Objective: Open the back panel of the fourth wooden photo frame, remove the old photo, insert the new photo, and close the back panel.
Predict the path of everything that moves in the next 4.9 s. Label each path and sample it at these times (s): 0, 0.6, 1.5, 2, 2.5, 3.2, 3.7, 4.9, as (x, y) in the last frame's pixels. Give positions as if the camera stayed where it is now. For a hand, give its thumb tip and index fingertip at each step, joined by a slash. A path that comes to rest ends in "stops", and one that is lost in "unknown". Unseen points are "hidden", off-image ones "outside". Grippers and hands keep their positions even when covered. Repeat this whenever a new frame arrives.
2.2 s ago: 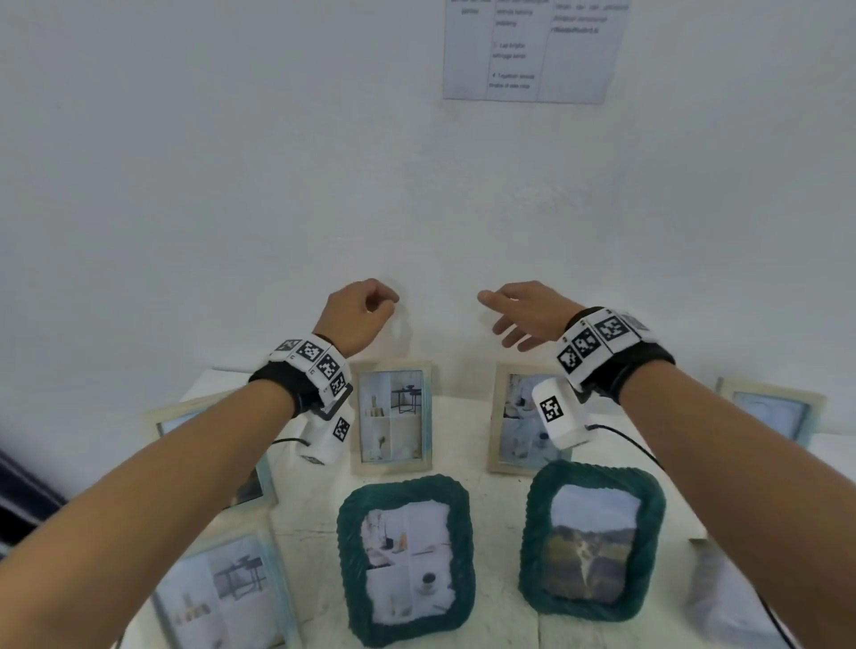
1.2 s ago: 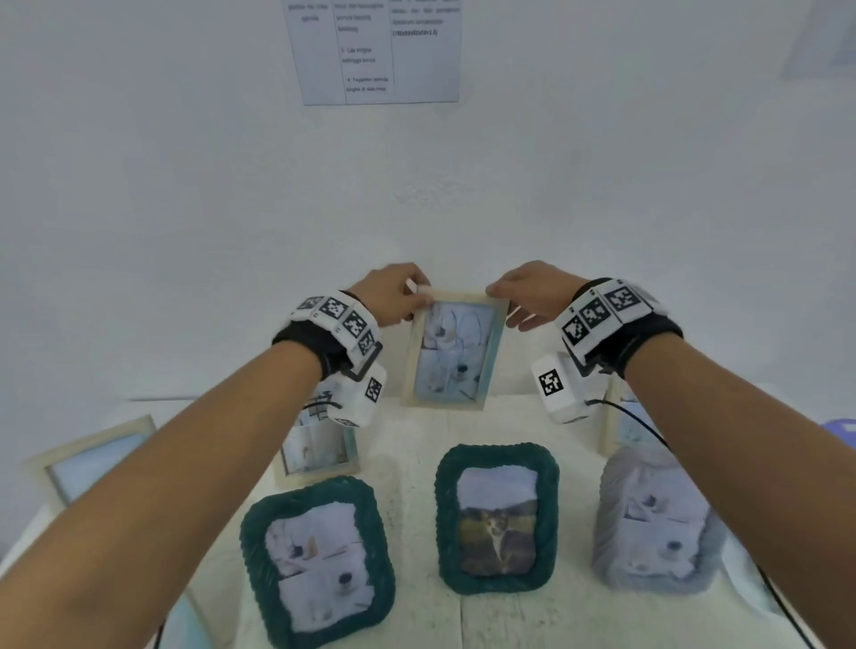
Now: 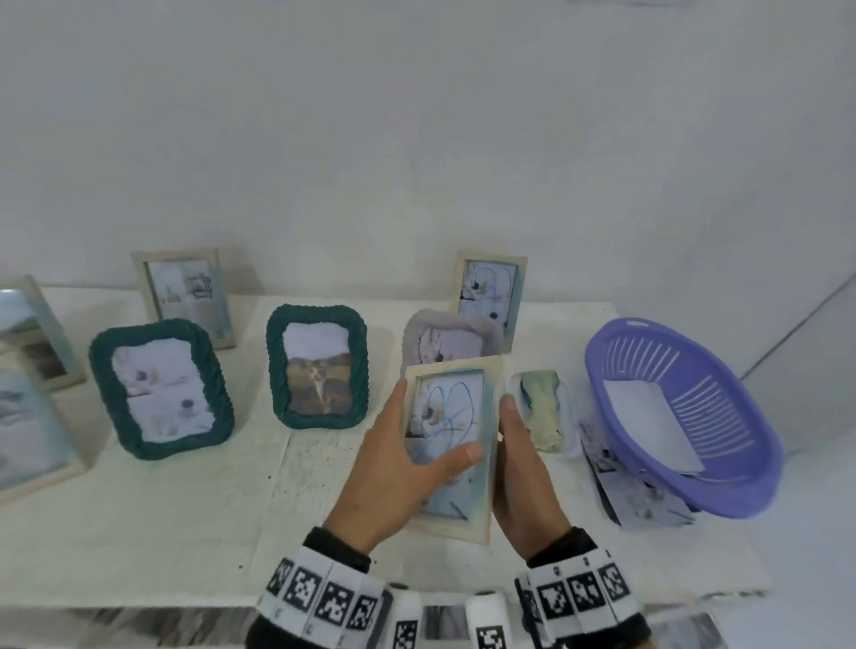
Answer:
light wooden photo frame: (452, 447) (424, 438) (450, 512) (454, 512) (450, 524) (446, 531) stops
brown back panel with stand: hidden (440, 442) (451, 521) (451, 521) (451, 521) (451, 521) (451, 521) (446, 529)
left hand: (481, 445)/(434, 371) (422, 433)/(425, 402) (404, 510)/(406, 487) (416, 514)/(414, 486) (421, 498)/(404, 500) (415, 511)/(396, 511) (414, 515)/(396, 514) (413, 510)/(402, 492)
right hand: (504, 400)/(456, 392) (468, 460)/(453, 472) (492, 516)/(483, 510) (497, 513)/(494, 488) (492, 529)/(492, 505) (452, 462)/(457, 451) (441, 460)/(461, 457) (437, 627)/(462, 620)

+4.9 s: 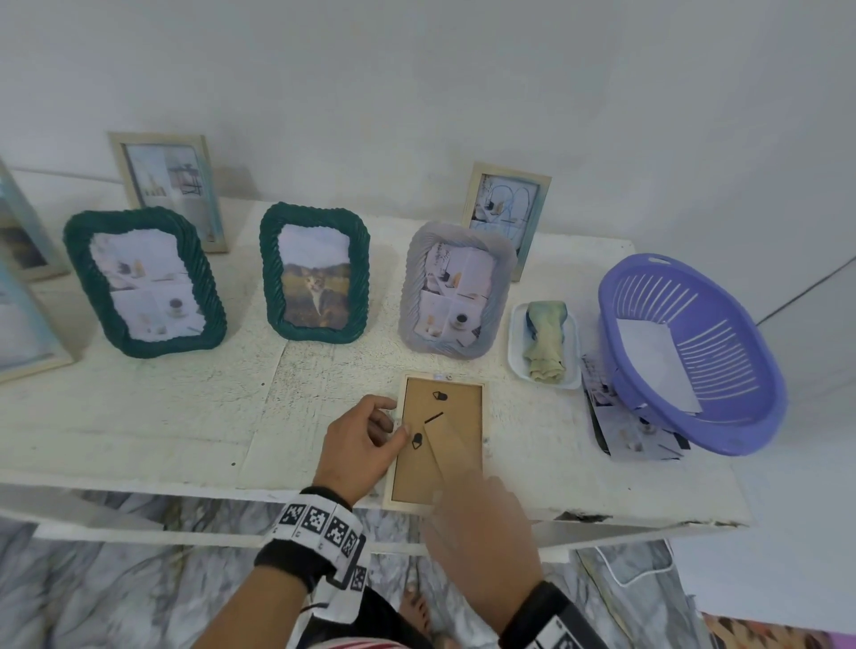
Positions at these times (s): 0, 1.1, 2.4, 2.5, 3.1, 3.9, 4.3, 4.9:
brown back panel with stand: (440, 443) (437, 440) (530, 458) (559, 442) stops
old photo print: hidden hidden (436, 438) (434, 438) (428, 434) (438, 439) (453, 415) (436, 454)
left hand: (408, 426)/(397, 408) (402, 424)/(395, 402) (393, 430)/(396, 408) (394, 428)/(396, 408) (396, 428)/(397, 406) (397, 429)/(404, 408) (398, 432)/(405, 409) (432, 418)/(447, 434)
right hand: (424, 529)/(448, 526) (435, 467)/(468, 450) (459, 456)/(475, 415) (423, 477)/(442, 399) (394, 489)/(433, 387) (453, 414)/(462, 360) (479, 371)/(482, 336) (475, 405)/(478, 371)

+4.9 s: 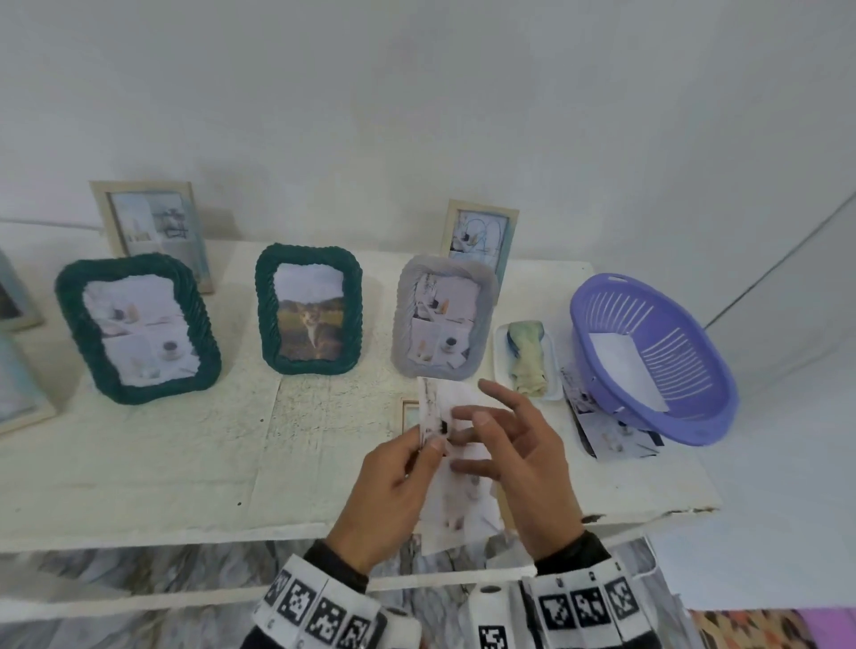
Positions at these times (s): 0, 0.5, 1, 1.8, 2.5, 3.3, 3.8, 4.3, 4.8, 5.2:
light wooden photo frame: (409, 418) (409, 418) (409, 418) (409, 418) (409, 418) (409, 418) (409, 418) (444, 468) stops
old photo print: (455, 464) (505, 434) (595, 414) (601, 432) stops
new photo print: (627, 371) (627, 371) (627, 371) (627, 371) (638, 381) (740, 321) (593, 380) (479, 461) (447, 461) (449, 471)
purple plastic basket: (653, 359) (653, 359) (696, 349) (684, 368) (662, 371) stops
left hand: (445, 433)/(456, 448) (477, 408)/(489, 410) (576, 392)/(569, 392) (588, 366)/(581, 374) (598, 369)/(588, 362) (603, 344)/(590, 328) (492, 375)/(494, 364) (395, 446)/(390, 424) (390, 461)/(393, 434) (392, 463)/(398, 435)
right hand: (482, 418)/(480, 387) (634, 421)/(640, 389) (693, 403)/(684, 399) (670, 405)/(655, 394) (608, 376)/(602, 345) (691, 281)/(670, 273) (564, 358)/(562, 338) (487, 440)/(478, 432) (457, 455)/(475, 432) (469, 453)/(476, 438)

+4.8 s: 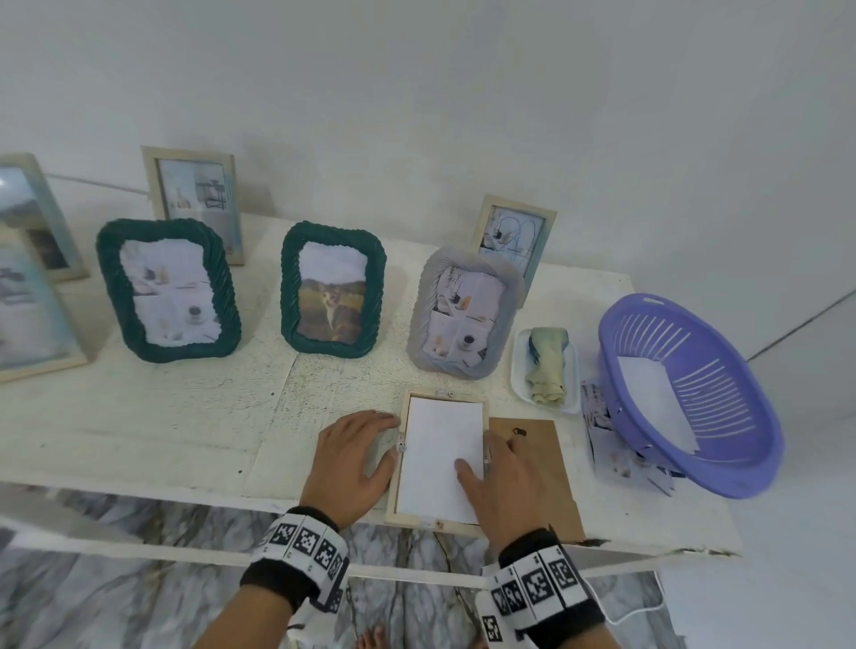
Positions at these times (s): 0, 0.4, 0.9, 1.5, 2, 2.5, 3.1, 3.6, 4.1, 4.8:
brown back panel with stand: (538, 475) (538, 475) (535, 481) (453, 461) (442, 460) stops
left hand: (392, 452)/(399, 425) (393, 454)/(403, 427) (396, 456)/(404, 433) (397, 456)/(401, 433) (398, 455)/(401, 434) (395, 455)/(401, 434) (396, 452)/(402, 435) (394, 452)/(413, 443) stops
right hand: (460, 456)/(482, 435) (473, 456)/(482, 441) (530, 486)/(551, 472) (442, 456)/(471, 446) (427, 472)/(456, 467) (496, 474)/(482, 461) (473, 461)/(488, 460) (477, 458)/(488, 460) (475, 459)/(486, 460) (452, 408)/(440, 376)

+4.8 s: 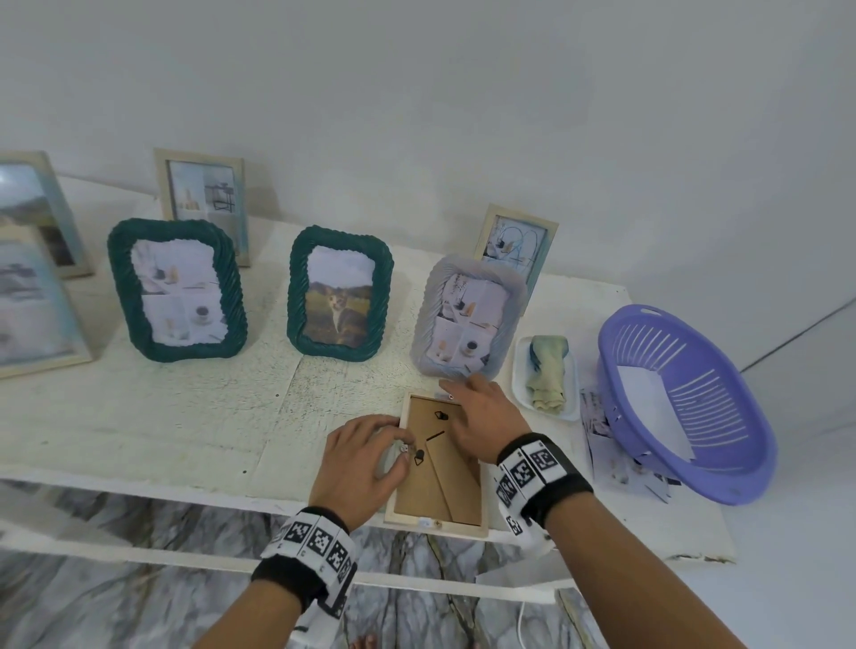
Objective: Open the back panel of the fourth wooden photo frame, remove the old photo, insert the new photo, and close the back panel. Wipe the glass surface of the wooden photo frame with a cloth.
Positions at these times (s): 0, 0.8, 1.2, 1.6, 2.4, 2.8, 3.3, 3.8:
light wooden photo frame: (440, 463) (439, 461) (439, 457) (438, 460) (438, 462) (477, 456) (498, 464) (440, 444)
new photo print: hidden hidden hidden hidden hidden hidden (508, 466) (451, 437)
pale green cloth: (547, 372) (547, 372) (547, 372) (547, 372) (547, 372) (547, 372) (547, 372) (542, 350)
left hand: (404, 458)/(411, 447) (405, 456)/(410, 445) (405, 455)/(411, 444) (405, 456)/(411, 444) (408, 455)/(416, 433) (424, 407)/(452, 397) (450, 420)/(450, 394) (391, 401)/(400, 368)
right hand: (454, 412)/(443, 381) (470, 403)/(444, 381) (427, 508)/(440, 441) (421, 521)/(440, 449) (434, 497)/(448, 440) (487, 438)/(484, 406) (534, 453)/(524, 426) (527, 362)/(543, 343)

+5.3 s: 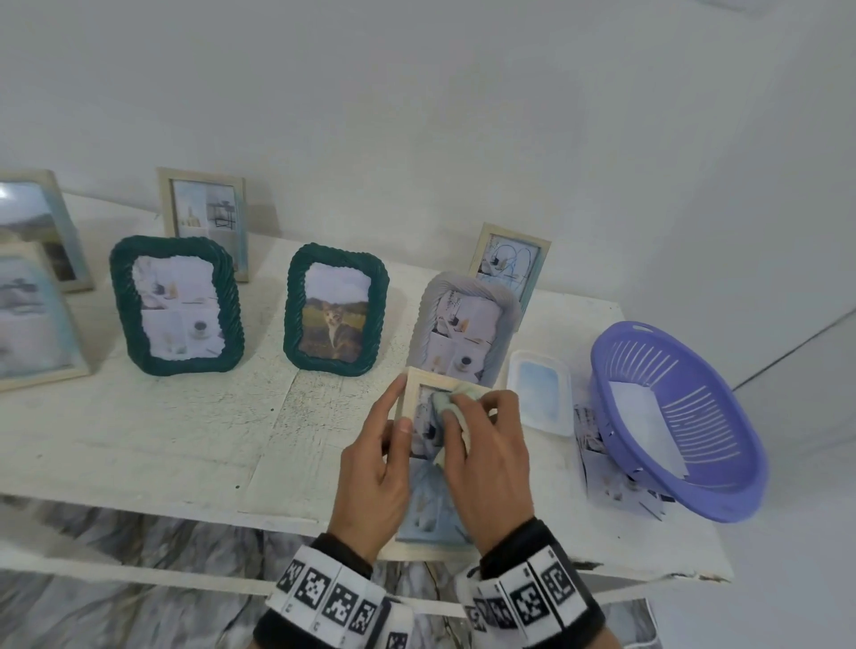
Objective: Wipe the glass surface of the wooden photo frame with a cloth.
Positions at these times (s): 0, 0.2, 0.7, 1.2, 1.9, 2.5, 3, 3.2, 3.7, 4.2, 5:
light wooden photo frame: (435, 466) (431, 466) (434, 466) (430, 464) (429, 461) (419, 450) (412, 440) (419, 438) (411, 443) (399, 437) (402, 430)
new photo print: (431, 467) (421, 467) (426, 467) (425, 464) (422, 461) (419, 441) (409, 439) (416, 438) (409, 442) (397, 434) (398, 427)
pale green cloth: (448, 415) (429, 433) (445, 429) (447, 444) (438, 425) (406, 480) (439, 457) (450, 428) (435, 460) (420, 468) (426, 445)
left hand: (407, 421)/(407, 376) (393, 418)/(394, 376) (394, 419)/(390, 376) (390, 422)/(389, 375) (383, 414)/(381, 371) (366, 401)/(363, 357) (357, 393)/(355, 350) (368, 392)/(366, 349) (356, 391)/(356, 350) (338, 391)/(333, 348) (344, 390)/(334, 338)
right hand: (452, 411)/(451, 399) (421, 450)/(418, 437) (437, 444)/(437, 435) (438, 447)/(438, 435) (431, 444)/(432, 436) (413, 508)/(410, 497) (446, 479)/(446, 469) (449, 443)/(452, 446) (450, 480)/(446, 484) (424, 483)/(424, 475) (440, 444)/(433, 424)

